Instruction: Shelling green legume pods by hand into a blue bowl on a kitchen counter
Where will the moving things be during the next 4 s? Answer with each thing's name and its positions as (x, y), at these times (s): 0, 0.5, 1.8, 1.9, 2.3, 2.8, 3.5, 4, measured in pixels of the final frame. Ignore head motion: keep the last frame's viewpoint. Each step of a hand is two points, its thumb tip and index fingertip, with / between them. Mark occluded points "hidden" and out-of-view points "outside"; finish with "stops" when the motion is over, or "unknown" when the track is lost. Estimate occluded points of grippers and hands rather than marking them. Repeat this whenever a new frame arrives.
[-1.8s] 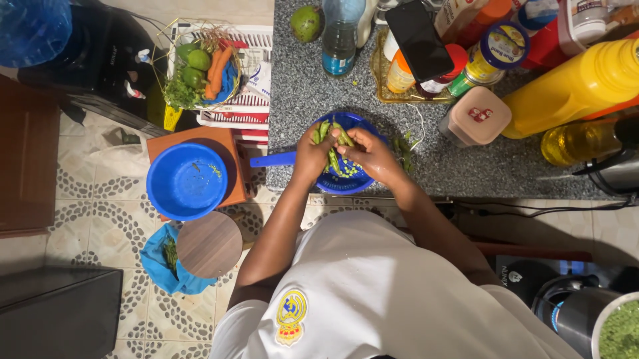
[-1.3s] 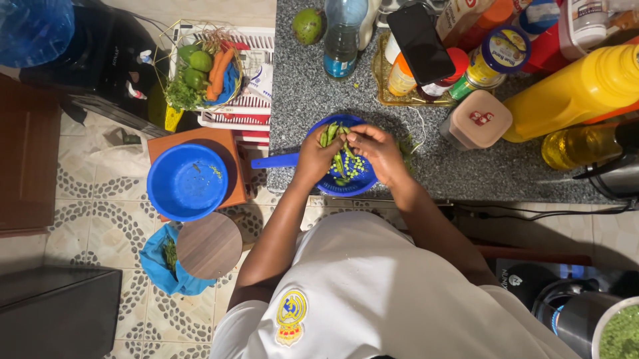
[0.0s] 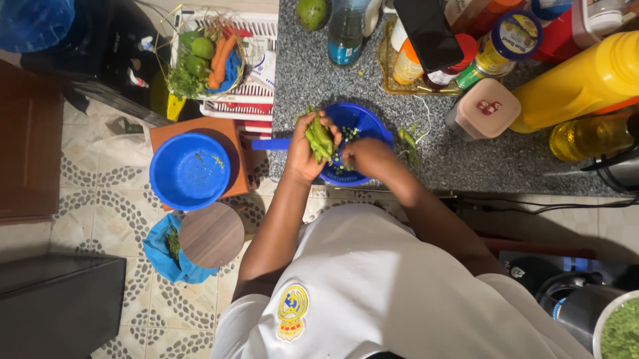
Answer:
bunch of green pea pods: (319, 138) (320, 130) (340, 140) (342, 140) (333, 137) (338, 153) (340, 139) (339, 139)
green pea pod: (407, 141) (407, 141) (407, 141) (407, 141) (407, 141) (407, 141) (412, 128) (353, 139)
left hand: (315, 113)/(323, 114) (316, 111)/(319, 120) (360, 140)/(353, 131) (359, 146)/(351, 132) (342, 131)/(338, 133) (339, 132)/(340, 136) (355, 128)/(353, 125) (360, 136)/(354, 136)
right hand: (347, 165)/(345, 166) (336, 149)/(336, 143) (348, 153)/(348, 145) (344, 155)/(345, 141) (354, 141)/(353, 143) (350, 140)/(338, 119) (411, 127)/(413, 122) (360, 143)/(357, 146)

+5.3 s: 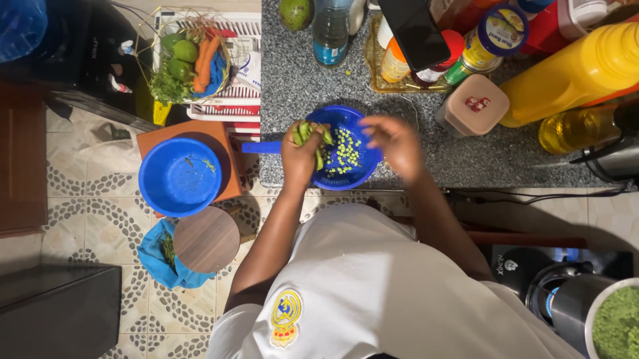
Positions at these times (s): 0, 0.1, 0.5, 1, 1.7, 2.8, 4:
bunch of green pea pods: (312, 140) (309, 141) (317, 147) (331, 141) (328, 143) (340, 143) (330, 143)
left hand: (321, 130)/(318, 127) (319, 131)/(317, 126) (322, 128)/(327, 127) (348, 137)/(342, 142) (340, 136)/(337, 141) (350, 136)/(343, 134) (340, 135)/(338, 137)
right hand: (374, 132)/(362, 119) (396, 120)/(391, 109) (389, 128)/(391, 125) (350, 142)/(348, 137) (349, 138)/(347, 138) (360, 144)/(361, 136) (351, 139)/(352, 134)

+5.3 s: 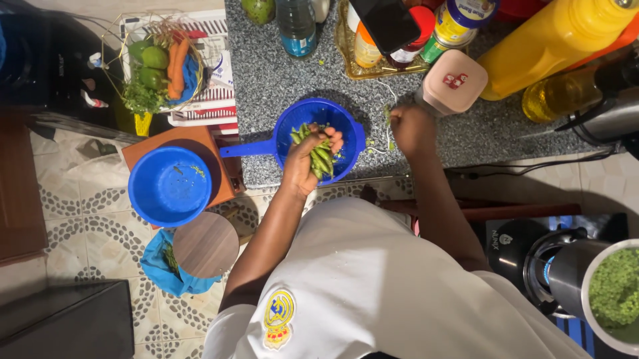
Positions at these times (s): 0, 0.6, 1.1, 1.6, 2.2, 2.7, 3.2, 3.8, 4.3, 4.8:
blue plastic colander with handle: (316, 140) (316, 140) (316, 140) (316, 140) (304, 135) (296, 129) stops
bunch of green pea pods: (316, 153) (313, 156) (309, 156) (305, 153) (268, 162) (253, 162) (255, 164) (329, 138) (307, 138) (296, 139)
green pea pod: hidden hidden hidden hidden hidden (357, 129) (356, 137) (342, 133) (318, 134) (308, 137)
left hand: (325, 132)/(322, 131) (319, 136)/(320, 135) (315, 135)/(314, 134) (312, 134)/(309, 133) (280, 144)/(273, 147) (259, 143)/(252, 146) (262, 143)/(257, 147) (344, 130)/(341, 126) (322, 134)/(318, 132) (307, 136)/(304, 136)
right hand: (393, 119)/(390, 120) (376, 140)/(378, 143) (394, 126)/(399, 113) (371, 155)/(372, 152) (339, 123)/(341, 116) (353, 101)/(355, 91) (354, 139)/(354, 137) (346, 131)/(350, 124) (326, 144)/(326, 135) (316, 142)/(319, 141)

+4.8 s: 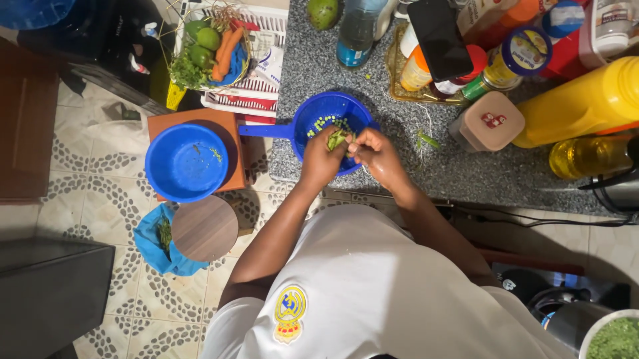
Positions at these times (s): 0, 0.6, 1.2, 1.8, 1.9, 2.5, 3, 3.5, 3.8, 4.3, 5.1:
blue plastic colander with handle: (332, 133) (332, 133) (332, 133) (332, 133) (332, 133) (332, 133) (332, 133) (332, 133) (352, 134) (366, 140) (365, 129)
bunch of green pea pods: (336, 140) (336, 145) (331, 149) (293, 144) (298, 146) (284, 152) (289, 156) (302, 157) (304, 156) (316, 156) (315, 152)
left hand: (348, 138)/(345, 138) (343, 124)/(343, 127) (323, 123)/(329, 125) (285, 120)/(292, 119) (291, 122)/(297, 121) (271, 132)/(279, 131) (279, 133)/(287, 132) (295, 133)/(305, 133) (296, 134)/(305, 134) (310, 136)/(317, 136) (309, 130)/(319, 129)
right hand: (351, 147)/(354, 147) (352, 134)/(352, 128) (336, 129)/(329, 121) (341, 132)/(336, 133) (329, 117)/(326, 111) (331, 150)/(329, 148) (338, 134)/(337, 129) (351, 135)/(346, 138) (360, 140)/(361, 143) (376, 152)/(380, 151) (410, 125)/(410, 128)

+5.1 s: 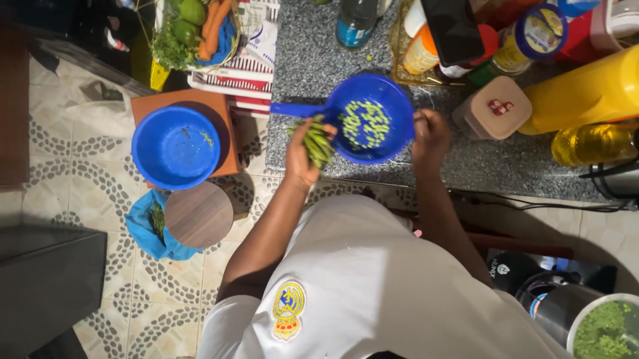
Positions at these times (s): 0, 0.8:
blue plastic colander with handle: (368, 118) (332, 79)
bunch of green pea pods: (316, 144) (272, 160)
left hand: (310, 120)/(320, 119) (260, 139)/(265, 141)
right hand: (416, 114)/(415, 116) (383, 139)/(381, 117)

